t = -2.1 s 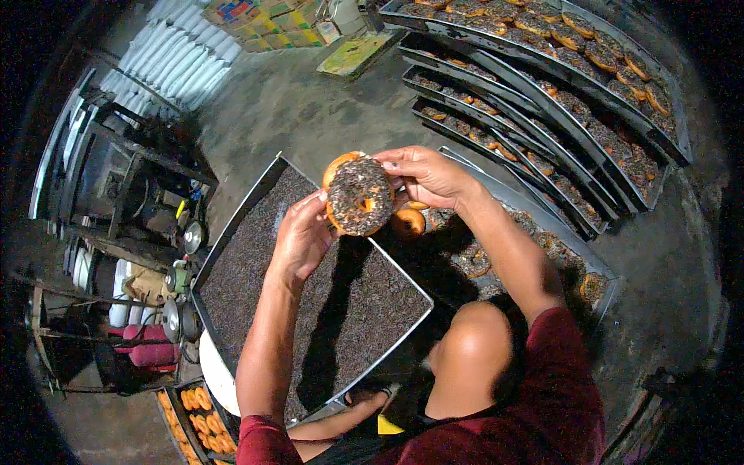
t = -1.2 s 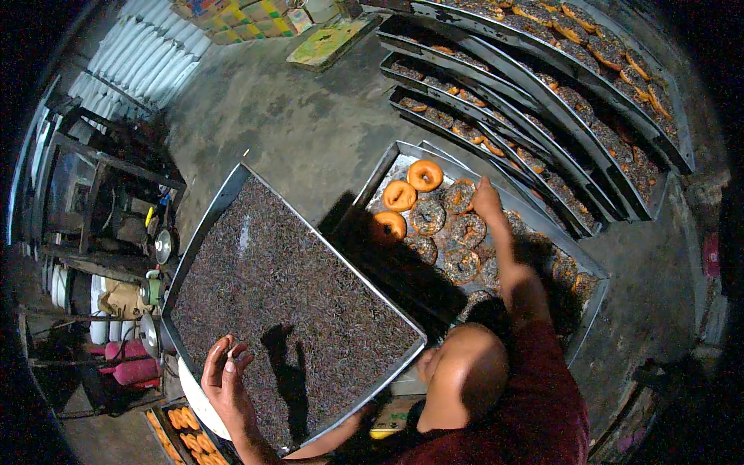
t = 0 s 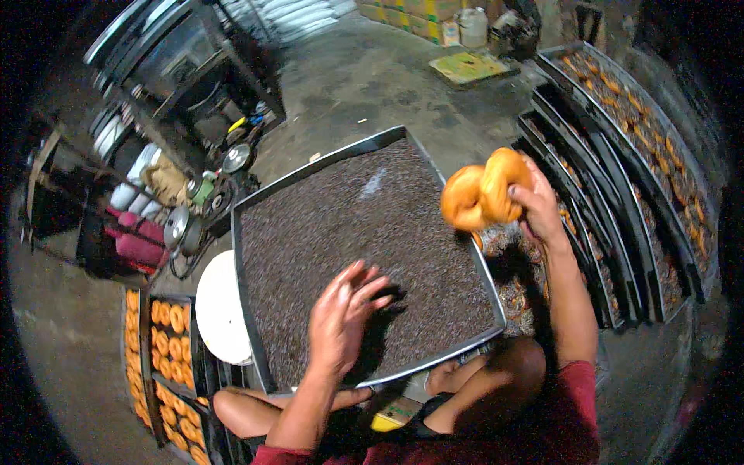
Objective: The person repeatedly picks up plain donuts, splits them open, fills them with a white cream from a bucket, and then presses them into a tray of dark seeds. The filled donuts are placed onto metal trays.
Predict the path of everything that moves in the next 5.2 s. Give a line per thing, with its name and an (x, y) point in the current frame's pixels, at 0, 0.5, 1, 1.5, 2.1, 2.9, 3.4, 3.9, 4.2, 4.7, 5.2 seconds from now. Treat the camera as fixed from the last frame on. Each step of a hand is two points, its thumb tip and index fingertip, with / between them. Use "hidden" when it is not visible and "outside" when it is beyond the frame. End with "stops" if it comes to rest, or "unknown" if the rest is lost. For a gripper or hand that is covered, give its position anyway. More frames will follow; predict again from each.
ring donut: (506, 184) (212, 349) (227, 344) (217, 300) (205, 337) (322, 261) (481, 168) (506, 212) (505, 217) (509, 218) (512, 219)
ring donut: (467, 199) (240, 322) (201, 370) (221, 320) (216, 334) (258, 300) (295, 297) (292, 262) (358, 207) (476, 179) (483, 215)
left hand: (344, 281)/(359, 263) (210, 316)/(229, 286) (183, 374)/(183, 357) (229, 332)/(214, 313) (198, 338)/(208, 309) (263, 308)/(249, 293) (300, 316)/(304, 308) (266, 270)/(275, 260) (323, 207)/(334, 202) (440, 162)/(445, 161) (239, 264)/(241, 247)
right hand: (510, 192)/(508, 166) (256, 369)/(224, 333) (238, 341)/(222, 331) (215, 294)/(214, 278) (225, 351)/(194, 326) (326, 273)/(327, 264) (499, 173)/(494, 161) (513, 206)/(509, 206) (519, 200)/(519, 203) (494, 163)/(482, 158) (492, 202)/(490, 199)

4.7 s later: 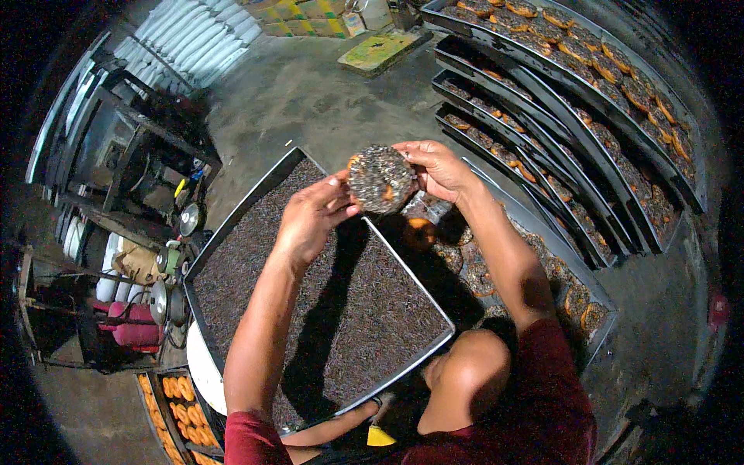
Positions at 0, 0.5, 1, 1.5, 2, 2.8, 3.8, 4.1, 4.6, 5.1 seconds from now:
ring donut: (380, 178) (429, 197) stops
ring donut: (420, 232) (420, 232) (421, 196) (419, 98) (200, 374) (177, 353) (174, 378) (175, 419) (196, 370) (233, 354)
ring donut: (212, 437) (212, 437) (212, 437) (212, 437) (210, 430) (155, 405) (168, 399) (157, 412) (181, 376) (203, 378)
left hand: (330, 178)/(342, 171) (192, 338)/(192, 321) (180, 425)/(178, 420) (219, 438)/(219, 445) (219, 421)/(207, 429) (160, 399)/(164, 391) (170, 391)/(164, 361) (169, 409)/(157, 368) (209, 375)/(180, 345) (206, 370)/(202, 333)
right hand: (400, 151)/(386, 150) (435, 181)/(433, 178) (423, 211)/(423, 208) (482, 67)/(452, 64) (217, 369)/(195, 359) (177, 333)/(173, 314) (190, 373)/(161, 341) (199, 424)/(162, 404) (201, 361)/(186, 334) (252, 355)/(221, 330)

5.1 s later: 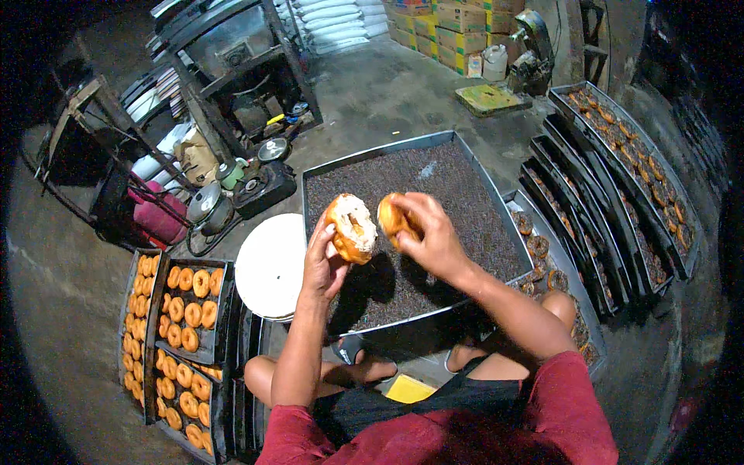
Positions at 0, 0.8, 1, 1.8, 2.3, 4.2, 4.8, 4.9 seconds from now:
ring donut: (395, 220) (445, 234) (502, 189) (478, 235) hidden hidden hidden hidden
ring donut: (351, 228) (412, 264) (417, 270) (394, 282) (400, 253) (209, 347) stops
metal tray of donuts: (139, 328) (139, 328) (139, 328) (139, 328) (139, 328) (141, 341) (156, 340) (151, 340)
left hand: (342, 230)/(343, 204) (410, 282)/(411, 261) (412, 291)/(423, 277) (392, 302)/(407, 286) (390, 261)/(390, 250) (169, 346)/(159, 352) (173, 366)/(174, 359) (162, 368)/(165, 359)
right hand: (402, 231)/(398, 197) (452, 236)/(450, 233) (522, 195)/(519, 190) (504, 215)/(508, 206) (541, 206)/(538, 196) (457, 196)/(433, 186) (452, 221)/(436, 207) (435, 235)/(421, 223)

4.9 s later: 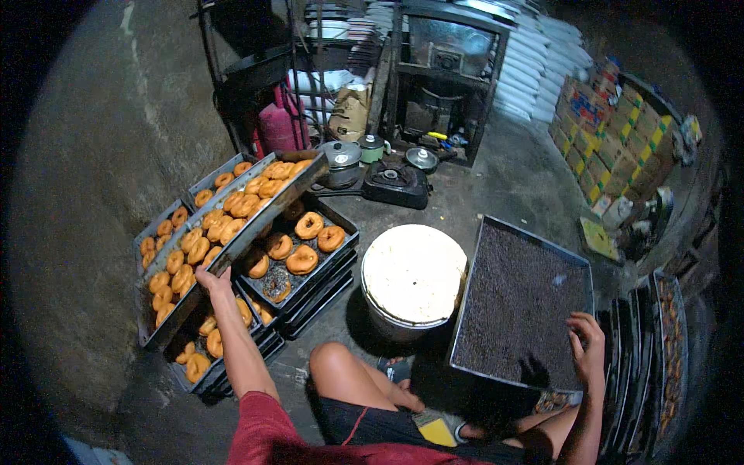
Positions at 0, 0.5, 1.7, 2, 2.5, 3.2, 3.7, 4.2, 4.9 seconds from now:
metal tray of donuts: (223, 236) (297, 239) (584, 434) (572, 421) (555, 418) (560, 433) (573, 442) (568, 435) (573, 412)
left hand: (202, 265)/(210, 258) (172, 339)/(182, 319) (592, 378)/(588, 378) (560, 364)/(556, 361) (579, 376)/(574, 357) (460, 387)/(453, 385) (449, 358)/(442, 357) (486, 371)/(481, 369) (501, 400)/(499, 394)
right hand: (570, 335)/(569, 322) (499, 219)/(474, 216) outside outside outside outside outside outside (537, 458)/(548, 457)

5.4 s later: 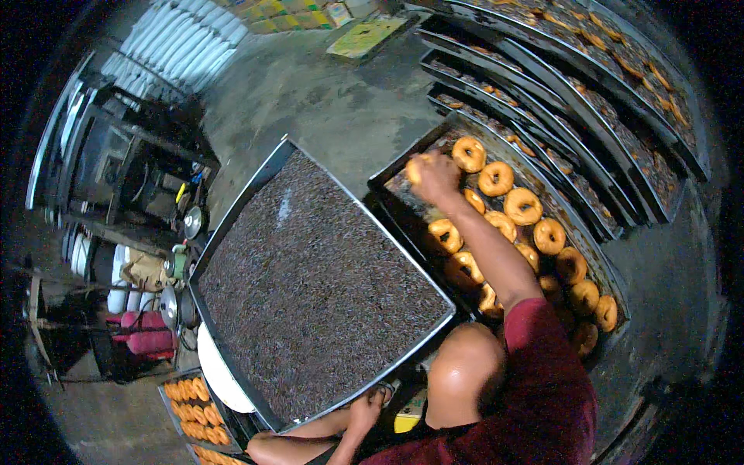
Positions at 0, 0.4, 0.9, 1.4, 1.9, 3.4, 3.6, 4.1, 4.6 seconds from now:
ring donut: (418, 170) (417, 138) (231, 413) (208, 401) (189, 338) (334, 139) (426, 164) (414, 177) (398, 194)
ring donut: (438, 166) (397, 145) (225, 421) (206, 422) (185, 372) (242, 287) (224, 281) (322, 167) (440, 158)
left hand: (383, 397)/(378, 388) (364, 437)/(368, 408) (232, 413)/(236, 383) (212, 416)/(206, 400) (204, 365)/(189, 357) (258, 295)/(255, 285) (229, 284)/(232, 279) (293, 172)/(309, 159) (285, 232)/(295, 216)
right hand: (419, 191)/(417, 162) (406, 168)/(411, 121) (230, 408)/(208, 388) (207, 400)/(194, 383) (190, 337)/(183, 330) (347, 132)/(346, 129) (415, 149)/(422, 159) (371, 137)/(356, 140) (448, 154)/(444, 147)

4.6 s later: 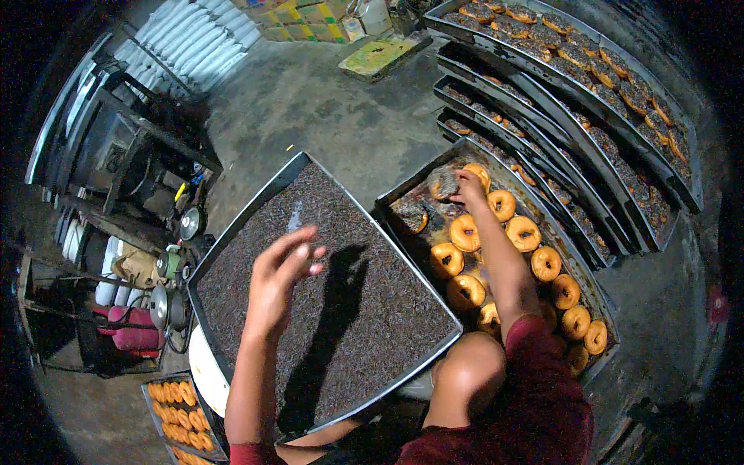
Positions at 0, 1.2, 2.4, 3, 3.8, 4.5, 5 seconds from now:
ring donut: (445, 183) hidden hidden hidden hidden (430, 193) (430, 193)
ring donut: (477, 177) (191, 362) (183, 341) (186, 362) (324, 273) (471, 173) (453, 184)
ring donut: (501, 206) (296, 290) (227, 343) (237, 318) (294, 291) (301, 328) (305, 327)
left hand: (302, 245)/(311, 229) (206, 372)/(216, 341) (210, 371)/(199, 360) (185, 370)/(191, 342) (280, 339)/(260, 316) (294, 357)/(297, 340) (297, 359)/(301, 340)
right hand: (453, 179)/(449, 172) (205, 367)/(189, 341) (182, 341)/(173, 326) (203, 365)/(170, 351) (332, 282)/(318, 271) (479, 164)/(474, 163) (449, 156)/(444, 144)

